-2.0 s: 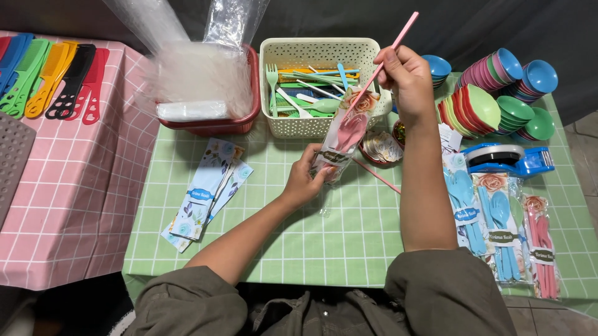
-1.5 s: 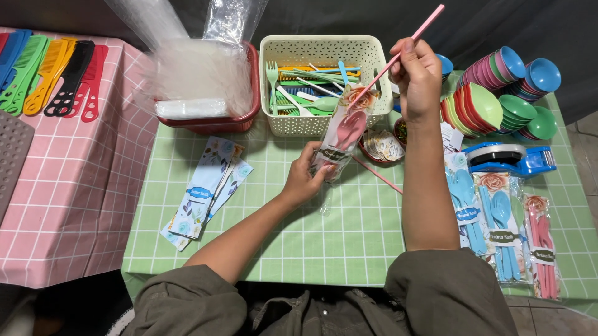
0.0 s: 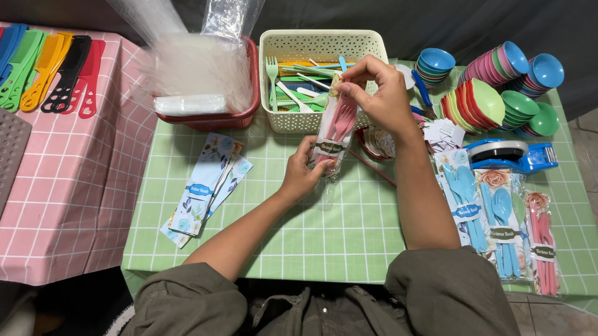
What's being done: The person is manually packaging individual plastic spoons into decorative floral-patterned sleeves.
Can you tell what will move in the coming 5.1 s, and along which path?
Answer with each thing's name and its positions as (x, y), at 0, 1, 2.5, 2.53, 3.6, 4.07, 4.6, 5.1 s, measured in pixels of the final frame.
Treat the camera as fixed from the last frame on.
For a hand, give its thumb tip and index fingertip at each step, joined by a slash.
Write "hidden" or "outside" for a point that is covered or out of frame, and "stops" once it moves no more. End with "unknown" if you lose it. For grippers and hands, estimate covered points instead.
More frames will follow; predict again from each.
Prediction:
pink plastic chopstick: (376, 171) (376, 171) (371, 189) (371, 189) (378, 173) (417, 120) (421, 36) (365, 56)
right hand: (336, 85)/(345, 80) (376, 135)/(373, 135) (350, 172)/(353, 174) (351, 171)/(354, 173) (366, 160)/(344, 142) (400, 117)/(391, 115) (404, 36)/(386, 50) (346, 67)/(347, 65)

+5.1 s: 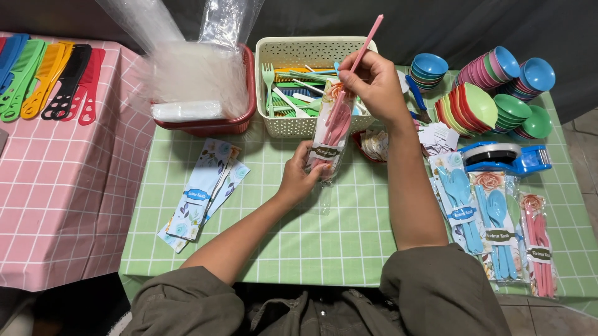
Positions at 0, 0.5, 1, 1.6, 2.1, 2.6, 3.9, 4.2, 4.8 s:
floral plastic sleeve with pink cutlery: (332, 131) (331, 131) (331, 130) (328, 128) (330, 129) (324, 141) (328, 129) stops
pink plastic chopstick: (358, 61) (335, 82) (333, 93) (326, 118) hidden hidden hidden hidden hidden
left hand: (328, 165)/(321, 147) (328, 165)/(321, 147) (328, 164)/(321, 147) (326, 161)/(319, 147) (327, 164)/(323, 144) (327, 163)/(317, 143) (322, 158)/(317, 135) stops
right hand: (340, 72)/(340, 70) (328, 88)/(343, 28) (331, 83)/(337, 46) (330, 79)/(329, 86) (351, 76)/(343, 68) (339, 96)/(331, 94) (344, 96)/(334, 80) (345, 96)/(336, 83) (323, 102)/(335, 54)

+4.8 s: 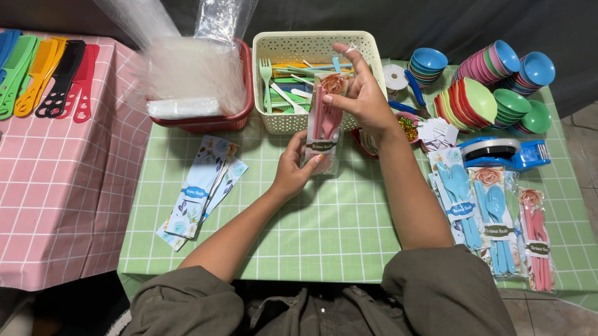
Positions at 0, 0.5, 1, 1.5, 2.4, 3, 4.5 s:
floral plastic sleeve with pink cutlery: (325, 124) (331, 115) (340, 111) (383, 133) (375, 143) (377, 148) (370, 162)
left hand: (321, 156)/(317, 133) (316, 152)/(315, 132) (325, 154)/(329, 143) (363, 167)/(365, 149) (363, 189)/(365, 159) (362, 191)/(368, 166) (355, 165)/(355, 160)
right hand: (321, 97)/(333, 48) (335, 79)/(343, 47) (338, 81)/(352, 54) (386, 98)/(398, 76) (385, 123)/(389, 117) (391, 126)/(391, 129) (384, 128)/(383, 130)

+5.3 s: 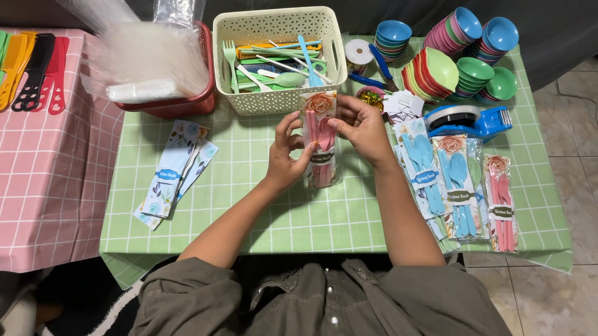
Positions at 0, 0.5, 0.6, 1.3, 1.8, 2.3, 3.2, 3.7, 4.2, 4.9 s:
floral plastic sleeve with pink cutlery: (320, 139) (318, 146) (318, 146) (320, 145) (317, 159) (318, 163) (318, 167) (318, 169) (318, 165) (308, 172)
left hand: (311, 143)/(294, 115) (311, 139)/(306, 115) (311, 140)/(305, 114) (305, 136)/(301, 107) (300, 129)/(297, 108) (289, 126)/(296, 108) (293, 123)/(298, 119) (293, 125)/(298, 122) (302, 130)/(299, 122) (296, 130)/(311, 123)
right hand: (327, 122)/(328, 98) (324, 127)/(325, 99) (321, 128)/(324, 99) (328, 108)/(326, 101) (325, 110)/(322, 108) (331, 111)/(326, 102) (326, 116)/(324, 112) (323, 123)/(324, 119) (325, 114)/(325, 118) (304, 125)/(307, 135)

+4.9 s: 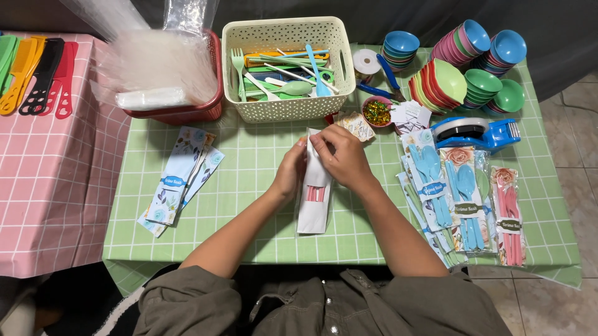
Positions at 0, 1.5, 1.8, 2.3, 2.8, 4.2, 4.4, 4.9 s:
left hand: (304, 139)/(318, 132) (305, 143)/(307, 130) (307, 143)/(304, 134) (308, 144)/(314, 136) (309, 145)/(312, 134) (309, 145)/(317, 137) stops
right hand: (313, 136)/(315, 145) (341, 109)/(342, 99) (481, 148)/(474, 139) (517, 122)/(501, 127) (513, 120)/(517, 128) (522, 126)/(515, 132) (512, 129)/(517, 138) (510, 125)/(505, 127)

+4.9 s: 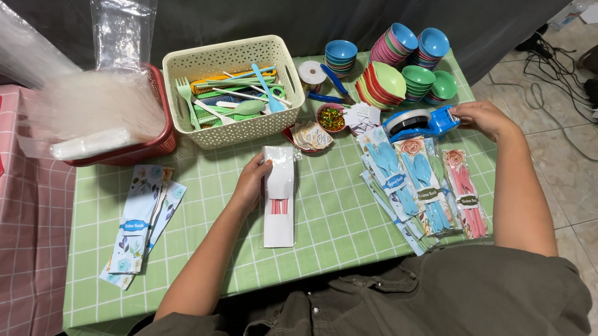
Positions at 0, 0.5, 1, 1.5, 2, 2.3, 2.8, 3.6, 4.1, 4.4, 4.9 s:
floral plastic sleeve with pink cutlery: (278, 197) (279, 196) (279, 197) (279, 196) (280, 196) (280, 196) (281, 196) (274, 183) stops
piece of clear tape: hidden hidden hidden hidden (457, 117) (461, 120) (429, 118) (271, 164) (268, 163) (268, 163) hidden
left hand: (271, 163)/(277, 152) (271, 162)/(276, 151) (271, 162)/(277, 151) (271, 162)/(277, 151) (270, 162)/(276, 151) (270, 162)/(276, 151) (272, 161)/(277, 151) (251, 160)/(252, 142) (252, 166)/(250, 144) stops
right hand: (449, 111)/(445, 113) (454, 111)/(448, 113) (452, 111)/(449, 113) (451, 114)/(447, 113) (456, 112)/(458, 113) (464, 114)/(463, 114) (433, 121)/(431, 111) (277, 162)/(279, 140) (272, 161)/(279, 143) (271, 160)/(280, 142) (298, 148)/(295, 144)

